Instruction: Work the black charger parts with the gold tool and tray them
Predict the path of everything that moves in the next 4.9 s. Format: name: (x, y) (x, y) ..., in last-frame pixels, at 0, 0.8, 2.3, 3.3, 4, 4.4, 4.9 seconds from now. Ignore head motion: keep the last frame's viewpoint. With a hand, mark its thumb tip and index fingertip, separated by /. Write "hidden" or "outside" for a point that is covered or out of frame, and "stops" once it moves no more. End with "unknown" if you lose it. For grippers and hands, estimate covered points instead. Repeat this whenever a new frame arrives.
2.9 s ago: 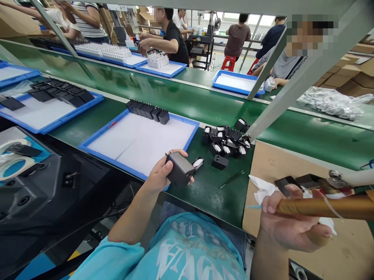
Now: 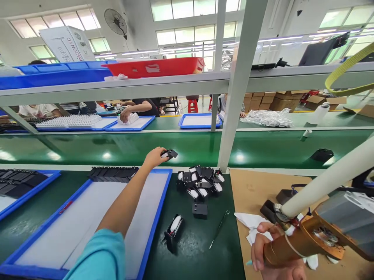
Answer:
gold glue dispenser tool: (297, 247) (308, 251) (256, 242) (249, 244) (254, 238) (270, 230) (273, 233)
black charger: (169, 155) (202, 278) outside (198, 278) (192, 269) (194, 260) (197, 264)
left hand: (168, 159)/(167, 154) outside/(207, 235) (199, 279)/(195, 257) (208, 277)/(203, 257) (198, 269)/(194, 251) (203, 252)/(203, 235) (197, 258)/(204, 235)

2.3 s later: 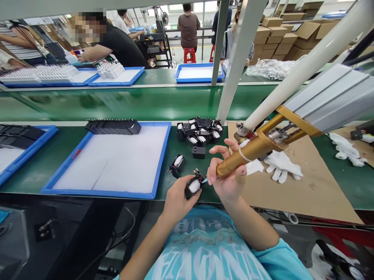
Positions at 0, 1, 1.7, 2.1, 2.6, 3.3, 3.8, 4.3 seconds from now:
gold glue dispenser tool: (248, 152) (242, 153) (247, 150) (260, 149) (262, 151) (264, 152) stops
black charger: (193, 186) (198, 184) (192, 183) (194, 177) (195, 179) (194, 182) (195, 183) (197, 184)
left hand: (197, 189)/(194, 178) (204, 188)/(200, 178) (196, 185)/(193, 177) (200, 176)/(200, 167) (196, 179)/(201, 166) (201, 182)/(202, 176) (202, 186)/(201, 178) (197, 179)/(197, 174)
right hand: (245, 165)/(227, 142) (239, 165)/(222, 143) (249, 164)/(232, 147) (263, 159)/(249, 143) (265, 161)/(250, 150) (266, 162)/(252, 149) (265, 161)/(250, 149) (267, 162)/(252, 152)

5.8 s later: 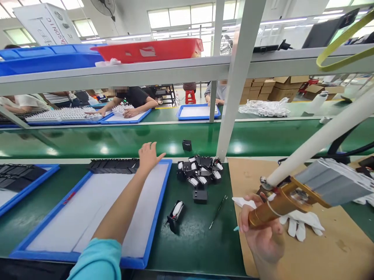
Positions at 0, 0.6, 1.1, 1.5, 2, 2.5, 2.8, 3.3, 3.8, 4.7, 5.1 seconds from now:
gold glue dispenser tool: (276, 207) (277, 205) (282, 219) (273, 218) (257, 220) (257, 224) (253, 224) (252, 229) (272, 194) (259, 153) (259, 153)
black charger: (187, 145) (179, 156) (197, 253) (196, 247) (200, 247) (201, 250) (203, 245) (208, 246) (197, 241) (220, 206) (217, 205)
left hand: (164, 153)/(156, 143) (184, 163)/(180, 150) (199, 273)/(207, 234) (188, 244)/(191, 233) (206, 252)/(201, 238) (207, 255)/(202, 239) (210, 250)/(204, 236) (215, 250)/(210, 230) (202, 244)/(199, 224) (218, 206)/(217, 192) (218, 207)/(219, 199)
right hand: (279, 222)/(257, 201) (285, 223)/(268, 195) (288, 233)/(272, 204) (274, 231)/(257, 206) (255, 233)/(235, 203) (255, 236)/(235, 209) (251, 237)/(231, 205) (254, 246)/(230, 212) (251, 198)/(257, 186) (228, 202)/(223, 195) (234, 207)/(225, 207)

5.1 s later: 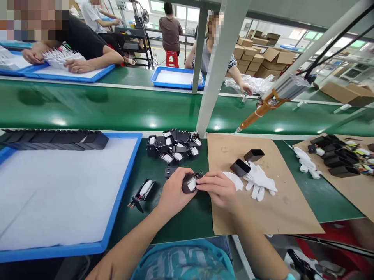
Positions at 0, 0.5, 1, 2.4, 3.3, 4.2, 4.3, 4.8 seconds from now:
black charger: (191, 183) (188, 181) (190, 185) (194, 187) (176, 192) (107, 196) (102, 197) (96, 202)
left hand: (192, 185)/(193, 176) (184, 180)/(192, 169) (194, 183)/(194, 171) (192, 186)/(196, 172) (176, 175)/(173, 179) (102, 182)/(115, 187) (96, 185)/(110, 185) (80, 199)/(100, 186)
right hand: (208, 184)/(198, 186) (202, 180)/(201, 177) (215, 183)/(207, 182) (201, 180)/(201, 178) (206, 172)/(195, 174) (199, 177)/(193, 182) stops

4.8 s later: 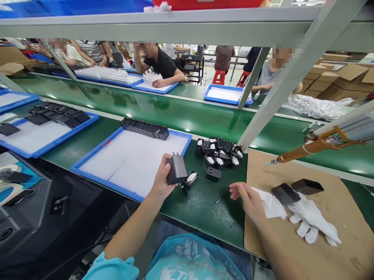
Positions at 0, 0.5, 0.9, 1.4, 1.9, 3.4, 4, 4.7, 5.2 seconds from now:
gold glue dispenser tool: (304, 150) (304, 150) (304, 150) (304, 150) (304, 150) (304, 150) (310, 145) (303, 190) (271, 200)
black charger: (176, 169) (197, 207) (210, 217) (205, 217) (211, 212) (168, 136) stops
black charger: (190, 180) (190, 180) (190, 180) (190, 180) (190, 180) (190, 180) (192, 176) (188, 183) (191, 198)
left hand: (170, 163)/(172, 162) (199, 212)/(195, 202) (205, 227)/(205, 214) (182, 209)/(181, 204) (199, 233)/(192, 207) (170, 143)/(172, 131) (191, 183)/(199, 172) (195, 191)/(181, 166) (196, 201)/(195, 190)
right hand: (238, 184)/(229, 188) (231, 192)/(228, 192) (207, 225)/(203, 208) (209, 227)/(203, 215) (212, 221)/(215, 206) (237, 202)/(240, 188) (298, 147)/(321, 138) (304, 193)/(292, 169) (278, 207)/(251, 175)

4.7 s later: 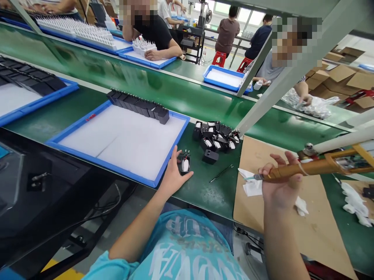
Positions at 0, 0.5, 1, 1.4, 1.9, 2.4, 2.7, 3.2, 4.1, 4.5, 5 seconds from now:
gold glue dispenser tool: (301, 169) (282, 174) (278, 174) (279, 175) (272, 176) (276, 172) (285, 171) (291, 170) (295, 172) (298, 176) (300, 179)
black charger: (184, 163) (188, 177) (193, 187) (193, 188) (200, 187) (190, 178) (187, 175) (187, 176) (190, 178) (191, 178) (194, 180)
left hand: (191, 172)/(177, 147) (192, 181)/(191, 171) (198, 190)/(198, 179) (198, 190)/(197, 180) (207, 190)/(203, 178) (196, 183)/(193, 174) (194, 182)/(191, 165) (188, 177)/(193, 168) (192, 182)/(195, 175) (195, 180)/(195, 175) (191, 165)/(198, 168)
right hand: (298, 173)/(288, 153) (281, 182)/(254, 155) (275, 178)/(247, 161) (282, 185)/(255, 158) (275, 190)/(246, 160) (286, 186)/(257, 153) (295, 185)/(268, 156) (291, 182)/(265, 159) (299, 185)/(273, 164) (301, 189)/(273, 169) (306, 192)/(277, 170)

